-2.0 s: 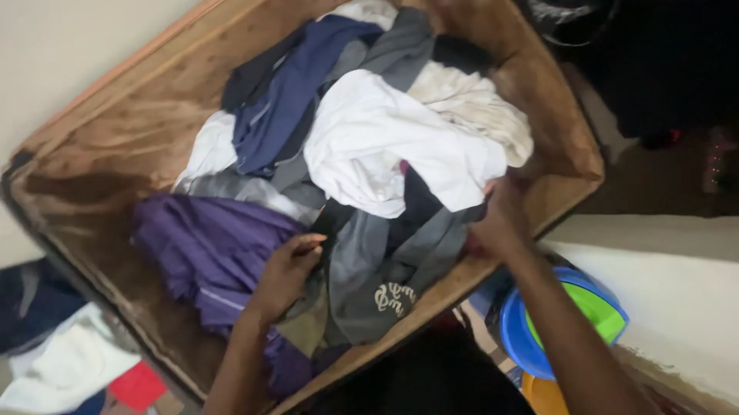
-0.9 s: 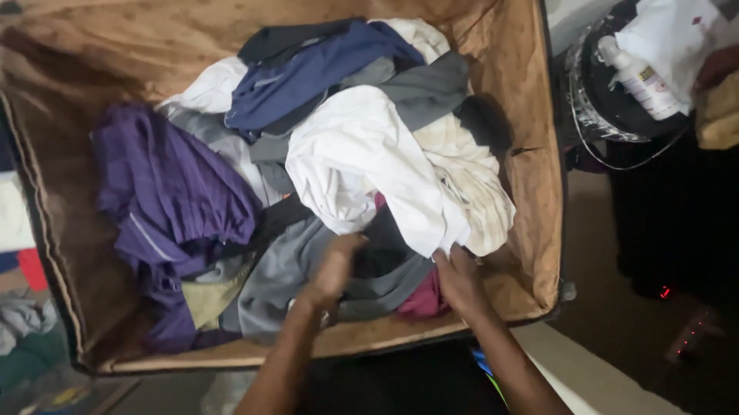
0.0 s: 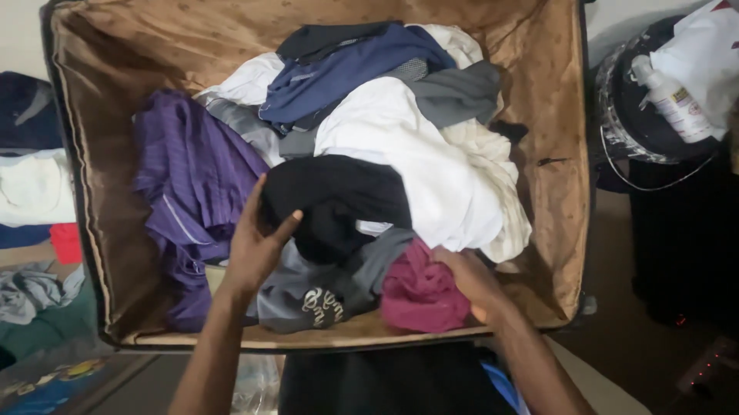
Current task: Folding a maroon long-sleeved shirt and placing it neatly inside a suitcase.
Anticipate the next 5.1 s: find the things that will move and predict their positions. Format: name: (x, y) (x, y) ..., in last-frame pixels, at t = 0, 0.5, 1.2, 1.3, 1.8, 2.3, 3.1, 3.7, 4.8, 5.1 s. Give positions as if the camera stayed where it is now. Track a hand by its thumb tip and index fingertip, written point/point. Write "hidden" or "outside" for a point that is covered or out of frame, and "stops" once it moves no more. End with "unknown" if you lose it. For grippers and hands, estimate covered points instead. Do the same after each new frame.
maroon long-sleeved shirt: (423, 293) (316, 217) (292, 187) (290, 184) (259, 167) (291, 205) (274, 214) (333, 217) (324, 251) (338, 216)
black garment: (333, 202) (317, 193) (271, 168) stops
left hand: (299, 217)/(266, 176) (339, 265)/(339, 232) (180, 85)/(214, 86) (184, 89)/(215, 86) (255, 233)/(258, 215) (228, 180)/(239, 161) (214, 203)/(248, 197) (242, 198)/(262, 199) (231, 171)/(203, 154) (238, 217)/(225, 133)
right hand: (437, 253)/(427, 258) (287, 166)/(293, 124) (352, 282)/(360, 259) (356, 257)/(360, 254) (245, 202)/(249, 154) (346, 249)/(342, 214) (262, 260)/(276, 162) (427, 158)/(430, 142) (351, 305)/(327, 247) (393, 209)/(405, 156)

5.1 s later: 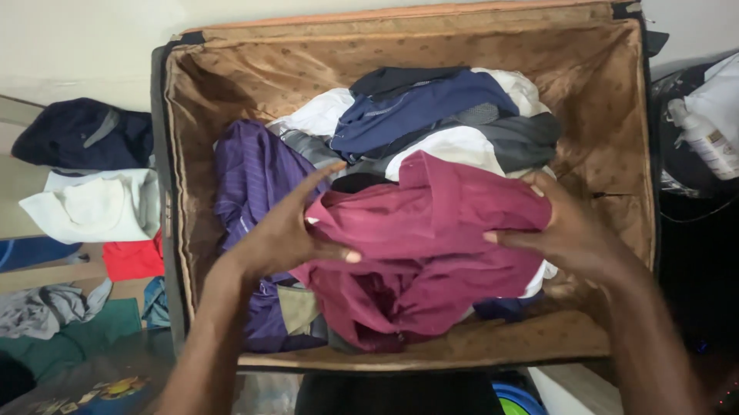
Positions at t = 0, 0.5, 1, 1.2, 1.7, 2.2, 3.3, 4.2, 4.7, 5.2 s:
maroon long-sleeved shirt: (421, 242) (452, 189) (430, 180) (432, 182) (438, 168) (430, 182) (449, 238) (431, 241) (436, 238) (436, 232)
left hand: (348, 243)/(339, 166) (266, 139)/(294, 137) (312, 170)/(287, 148) (348, 220)/(307, 178) (258, 186)/(245, 136) (375, 250)/(348, 220) (353, 366)/(380, 344) (308, 285)/(279, 255) (300, 235)/(306, 220) (240, 212)/(246, 200)
right hand: (493, 240)/(498, 191) (630, 149)/(603, 119) (520, 149)/(546, 134) (496, 200)/(515, 147) (621, 139)/(654, 103) (508, 271)/(533, 273) (531, 328)/(511, 303) (536, 356)/(553, 322) (490, 265)/(488, 242) (520, 198)/(524, 183)

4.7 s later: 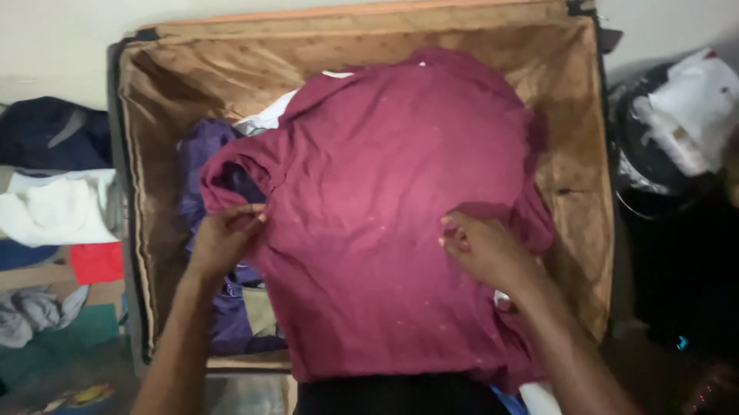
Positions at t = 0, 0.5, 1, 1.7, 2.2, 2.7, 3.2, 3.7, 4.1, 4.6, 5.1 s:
maroon long-sleeved shirt: (393, 219) (394, 215) (384, 199) (379, 163) (392, 180) (407, 202) (390, 182) (394, 199) (373, 199) (358, 210) (356, 205)
left hand: (256, 218)/(264, 203) (189, 192)/(196, 180) (250, 148)/(244, 130) (226, 86)/(213, 62) (295, 140)/(303, 122) (355, 170)/(352, 147) (410, 154)/(411, 146) (393, 171)/(389, 163) (281, 147)/(283, 177) (257, 135)/(269, 140) (340, 245)/(350, 199)
right hand: (444, 245)/(444, 222) (476, 178)/(481, 163) (447, 109)/(453, 94) (460, 49)/(442, 48) (499, 125)/(514, 79) (540, 161)/(544, 139) (412, 216)/(400, 176) (475, 193)/(511, 141) (476, 238)/(473, 212) (431, 298)/(434, 261) (436, 302)/(445, 273)

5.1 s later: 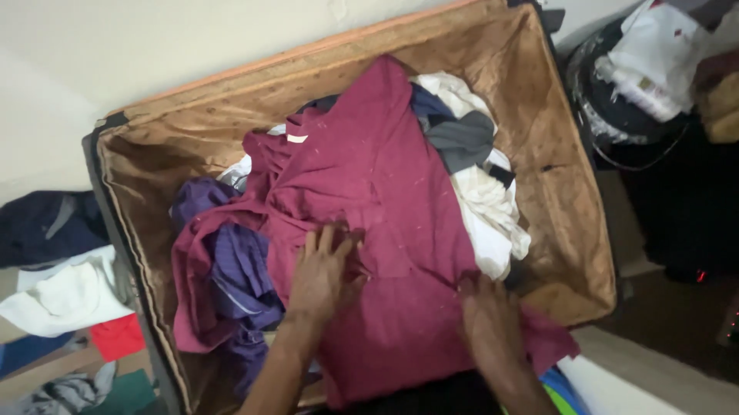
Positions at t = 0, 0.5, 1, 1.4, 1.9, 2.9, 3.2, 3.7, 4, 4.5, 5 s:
maroon long-sleeved shirt: (364, 236) (363, 233) (368, 229) (366, 233) (370, 229) (379, 227) (383, 219) (387, 215) (388, 212) (381, 219) (370, 224)
left hand: (358, 280)/(357, 234) (408, 250)/(392, 213) (408, 243)/(396, 253) (378, 252)/(381, 247) (302, 242)/(300, 205) (393, 114)/(390, 100) (366, 94)/(369, 81) (388, 69)/(391, 65) (383, 47)/(372, 39) (310, 172)/(288, 146) (266, 214)/(262, 206)
right hand: (463, 310)/(464, 279) (422, 309)/(420, 284) (418, 362)/(407, 320) (439, 346)/(436, 329) (465, 308)/(465, 282) (444, 252)/(459, 244) (473, 251)/(488, 256) (462, 233)/(473, 233) (462, 236)/(480, 224) (463, 252)/(488, 226) (328, 286)/(325, 269)

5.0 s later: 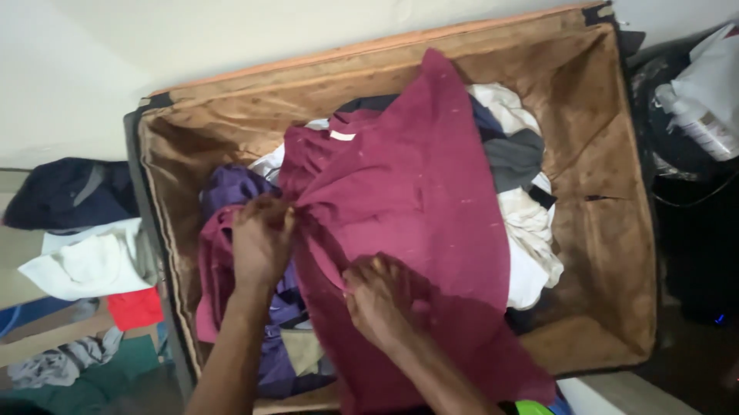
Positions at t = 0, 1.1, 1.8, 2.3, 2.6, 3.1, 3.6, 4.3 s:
left hand: (293, 215)/(289, 206) (365, 242)/(357, 236) (334, 210)/(324, 204) (377, 213)/(367, 187) (383, 221)/(374, 220) (375, 212)/(360, 194) (379, 232)/(364, 212) (436, 310)/(433, 294)
right hand: (348, 295)/(346, 277) (361, 317)/(382, 280) (361, 315)/(375, 274) (456, 264)/(445, 234) (484, 241)/(460, 238) (441, 207)/(453, 185) (393, 124)/(395, 114) (446, 309)/(460, 283)

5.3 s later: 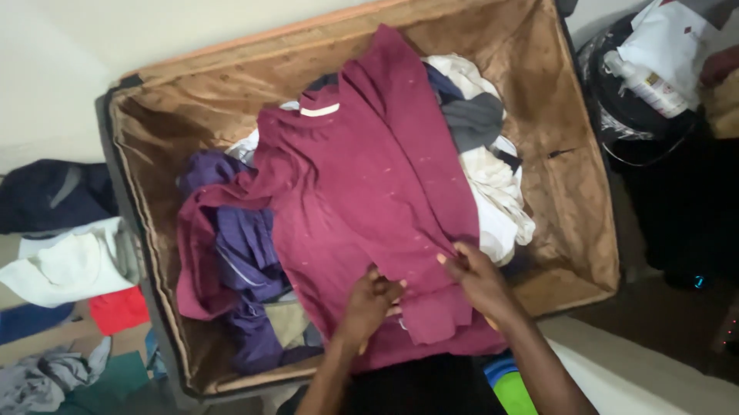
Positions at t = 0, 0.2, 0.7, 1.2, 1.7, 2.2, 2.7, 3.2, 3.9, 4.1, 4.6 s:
maroon long-sleeved shirt: (375, 207) (374, 199) (376, 206) (373, 210) (360, 220) (341, 210) (355, 193) (382, 197) (379, 201) (389, 203) (392, 206)
left hand: (402, 282)/(400, 277) (403, 284)/(398, 273) (416, 293)/(407, 281) (401, 297)/(378, 277) (233, 276)/(213, 248) (196, 283)/(204, 246) (308, 274)/(325, 239) (299, 166)/(300, 157) (303, 153)/(308, 137) (338, 222)/(316, 198) (361, 266)/(317, 219)
right hand: (440, 260)/(444, 251) (432, 281)/(450, 240) (463, 283)/(464, 248) (460, 290)/(461, 254) (406, 279)/(402, 271) (245, 242)/(245, 235) (300, 160)/(305, 160) (349, 235)/(348, 156) (422, 155)/(412, 164) (434, 146)/(429, 144) (426, 174)/(421, 131)

